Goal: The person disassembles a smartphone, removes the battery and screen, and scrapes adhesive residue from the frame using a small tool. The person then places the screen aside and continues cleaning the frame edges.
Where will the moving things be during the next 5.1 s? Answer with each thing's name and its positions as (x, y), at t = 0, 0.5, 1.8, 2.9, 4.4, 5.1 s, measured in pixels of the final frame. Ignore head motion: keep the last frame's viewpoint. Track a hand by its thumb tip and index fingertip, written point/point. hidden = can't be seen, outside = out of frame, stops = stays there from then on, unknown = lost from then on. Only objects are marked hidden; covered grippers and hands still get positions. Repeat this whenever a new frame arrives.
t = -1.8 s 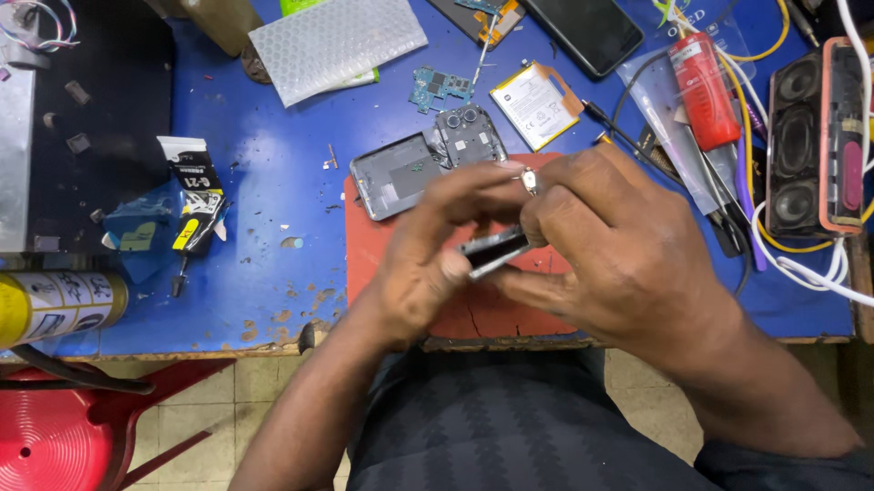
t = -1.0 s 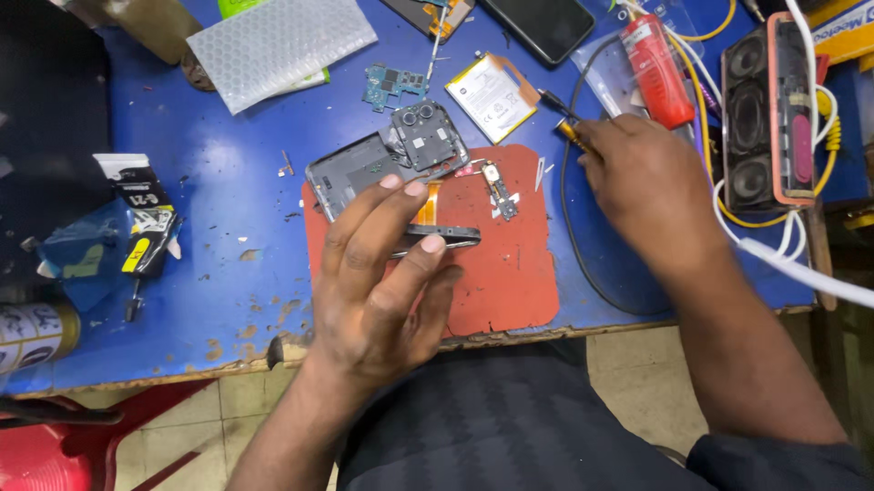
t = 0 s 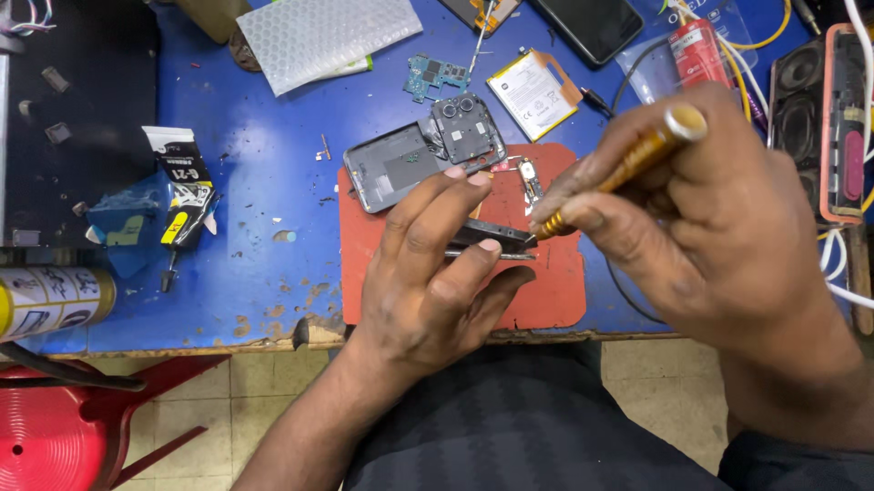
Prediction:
smartphone mid-frame: (489, 236) (478, 237) (475, 238) (482, 233) (430, 236) (406, 232)
phone screen with orange flex cable: (500, 255) (485, 256) (451, 268) (459, 280) (608, 196) (610, 195)
gold precision screwdriver: (617, 173) (628, 280) (548, 279) (541, 344) hidden hidden
left hand: (534, 271)/(493, 240) (506, 237)/(469, 228) (480, 293)/(477, 242) (495, 301)/(491, 233) (479, 320)/(330, 159) (444, 289)/(309, 150)
right hand: (581, 203)/(614, 159) (576, 285)/(597, 256) (520, 287)/(545, 265) (498, 306)/(503, 278) (585, 203)/(561, 162) (552, 292)/(537, 186)

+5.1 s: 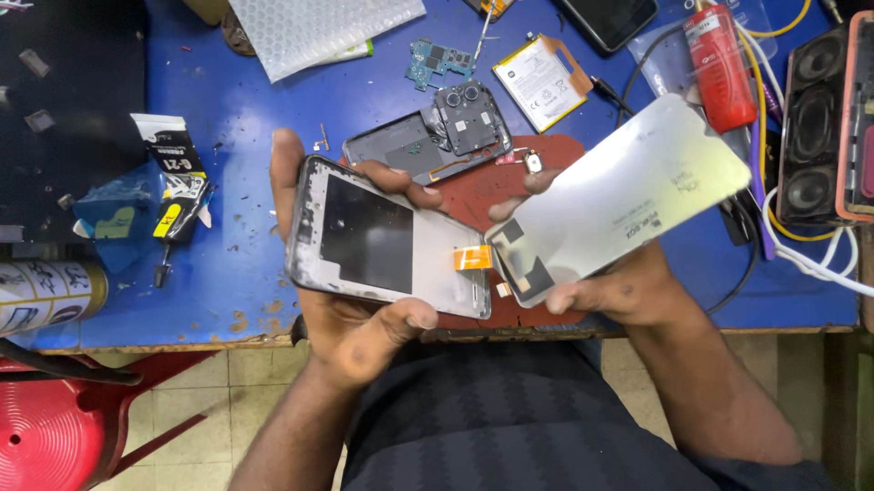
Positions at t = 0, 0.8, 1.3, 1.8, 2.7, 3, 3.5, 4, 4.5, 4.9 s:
smartphone mid-frame: (389, 243) (384, 241) (345, 222) (373, 228) (406, 268) (378, 258) (443, 260) (465, 262) (463, 256) (465, 254)
phone screen with orange flex cable: (617, 199) (601, 188) (744, 145) (688, 63) (612, 142) stops
gold precision screwdriver: hidden hidden hidden (733, 124) (708, 160) (689, 165) (649, 207) hidden hidden hidden
small charging circuit board: (533, 162) (533, 162) (533, 162) (533, 162) (533, 162) (533, 162) (533, 162) (548, 163) (527, 135) (481, 125)
left hand: (428, 312)/(282, 147) (416, 294)/(306, 133) (362, 278)/(252, 130) (294, 271)/(288, 114) (302, 231)/(404, 136) (279, 248)/(344, 158) (411, 307)/(367, 211) (437, 310)/(398, 232) (423, 306)/(412, 218) (421, 300)/(414, 213)
right hand: (550, 302)/(538, 183) (606, 255)/(533, 193) (695, 243)/(651, 140) (648, 165)/(738, 51) (672, 147)/(703, 128) (679, 179)/(680, 148) (639, 218)/(644, 201) (540, 194)/(560, 164) (534, 147)/(553, 139) (509, 134)/(497, 122)

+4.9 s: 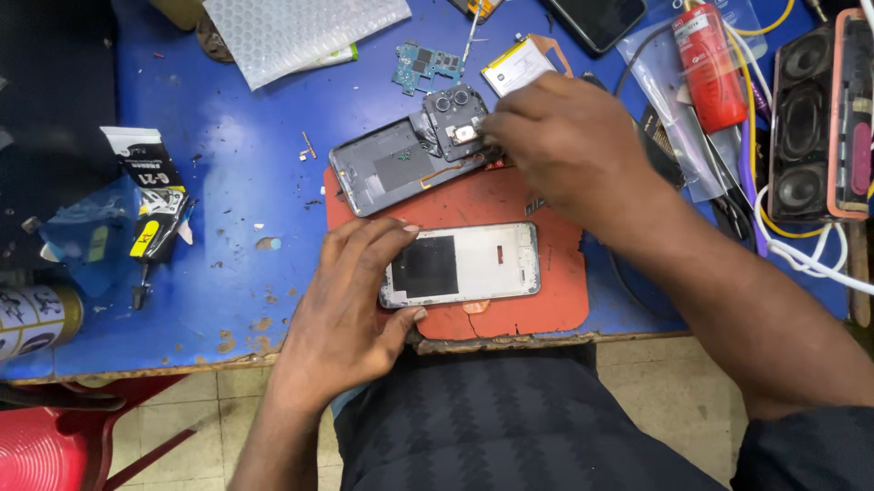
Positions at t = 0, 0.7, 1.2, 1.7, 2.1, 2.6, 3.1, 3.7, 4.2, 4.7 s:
smartphone mid-frame: (460, 265) (459, 260) (458, 264) (458, 264) (458, 264) (458, 264) (458, 264) (458, 264) (462, 266) (501, 246)
small metal scraper blade: (534, 206) (530, 221) (522, 259) (501, 269) (499, 253) (504, 250) (551, 305) (505, 307) (543, 253) (485, 266)
clear plastic bag: (672, 102) (672, 102) (672, 102) (672, 102) (689, 107) (672, 137) stops
left hand: (417, 313)/(406, 226) (427, 278)/(419, 235) (462, 240)/(461, 245) (491, 266)/(500, 261) (504, 266)/(510, 249) (512, 271)/(514, 267) (539, 313)/(547, 308) (491, 315)/(488, 302) (413, 317)/(402, 230) (466, 308)/(441, 210)
right hand: (502, 140)/(489, 128) (547, 226)/(541, 215) (545, 270)/(536, 251) (656, 203)/(654, 195) (747, 148)/(764, 140) (534, 273)/(506, 232) (563, 305)/(568, 339) (512, 321)/(511, 286) (557, 265)/(549, 247) (507, 270)/(494, 256)

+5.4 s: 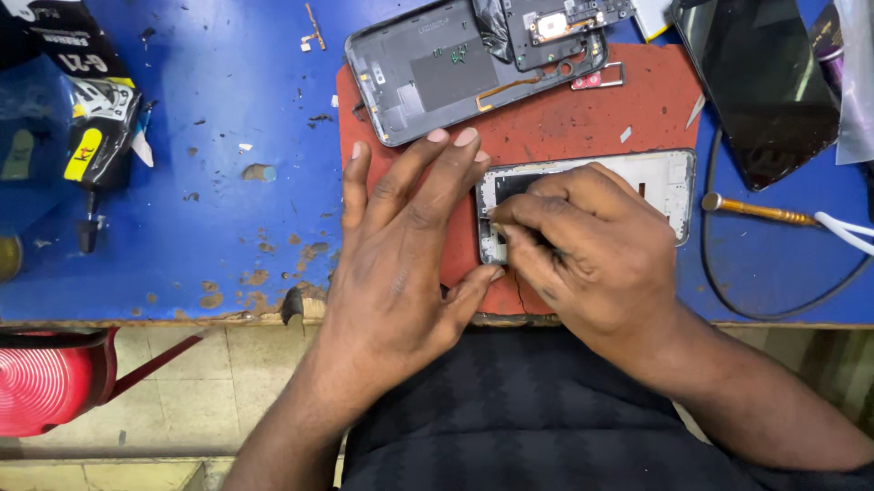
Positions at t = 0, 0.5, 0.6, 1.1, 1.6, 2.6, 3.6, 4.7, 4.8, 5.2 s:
small metal scraper blade: (497, 229) (498, 233) (497, 238) (493, 251) (493, 252) (491, 250) (493, 187) stops
left hand: (493, 271)/(463, 140) (494, 270)/(468, 144) (494, 271)/(468, 146) (492, 270)/(466, 142) (490, 274)/(471, 152) (484, 277)/(466, 158) (499, 274)/(450, 147) stops
right hand: (507, 232)/(506, 207) (506, 233)/(508, 212) (504, 239)/(507, 218) (502, 249)/(505, 226) (502, 252)/(505, 230) (500, 256)/(502, 230) (515, 198)/(508, 169) stops

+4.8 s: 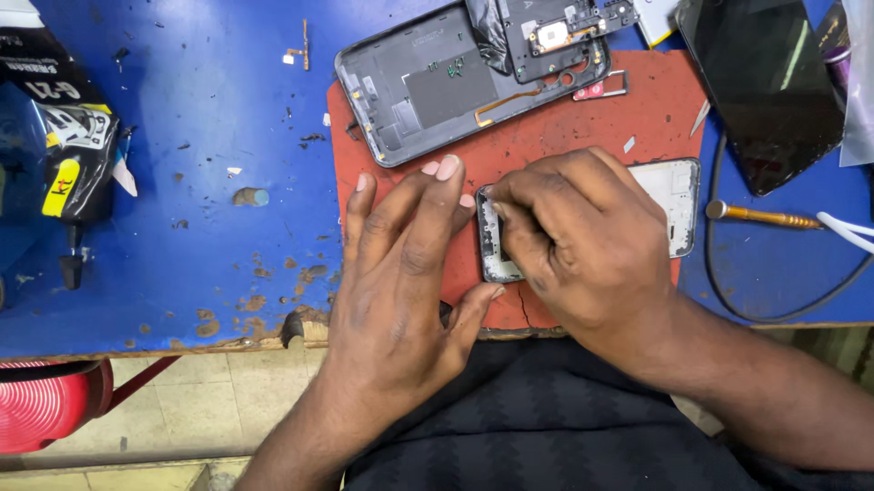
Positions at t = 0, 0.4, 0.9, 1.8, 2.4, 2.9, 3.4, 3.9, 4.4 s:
smartphone mid-frame: (590, 220) (589, 220) (587, 218) (584, 222) (583, 223) (581, 222) (583, 224) (588, 226) (556, 280)
small metal scraper blade: (493, 203) (492, 203) (489, 204) (492, 236) (491, 234) (490, 236) (491, 249) (519, 218) (706, 148)
left hand: (493, 288)/(448, 172) (492, 286)/(443, 172) (491, 286)/(437, 174) (487, 288)/(441, 175) (489, 287)/(445, 175) (483, 288)/(439, 178) (485, 289)/(446, 173) (495, 296)/(465, 180) (515, 350)/(395, 200)
right hand: (506, 209)/(506, 190) (505, 208)/(505, 188) (503, 214)/(500, 192) (505, 234)/(502, 210) (502, 236)/(502, 216) (502, 238)/(502, 219) (503, 253)/(504, 228) (537, 223)/(539, 211) (716, 161)/(734, 145)

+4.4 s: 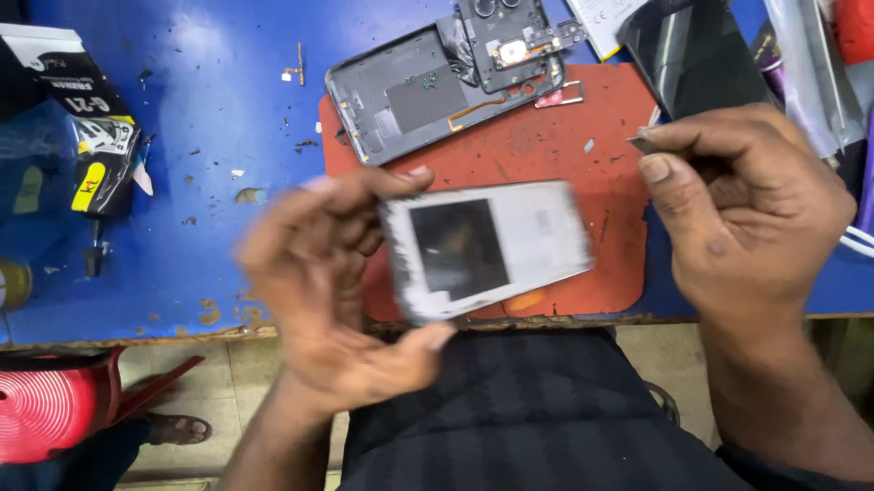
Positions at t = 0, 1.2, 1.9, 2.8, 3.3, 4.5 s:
small metal scraper blade: (639, 142) (509, 162) (506, 167) (507, 165) (519, 143) (518, 154)
left hand: (463, 317)/(346, 183) (499, 158)/(499, 144) (497, 156)/(500, 134) (491, 196)/(495, 132) (502, 156)/(509, 98) (497, 164)/(510, 103)
right hand: (649, 153)/(663, 138) (528, 169)/(529, 150) (523, 177)/(530, 158) (523, 177)/(529, 155) (535, 155)/(540, 139) (534, 166)/(543, 147)

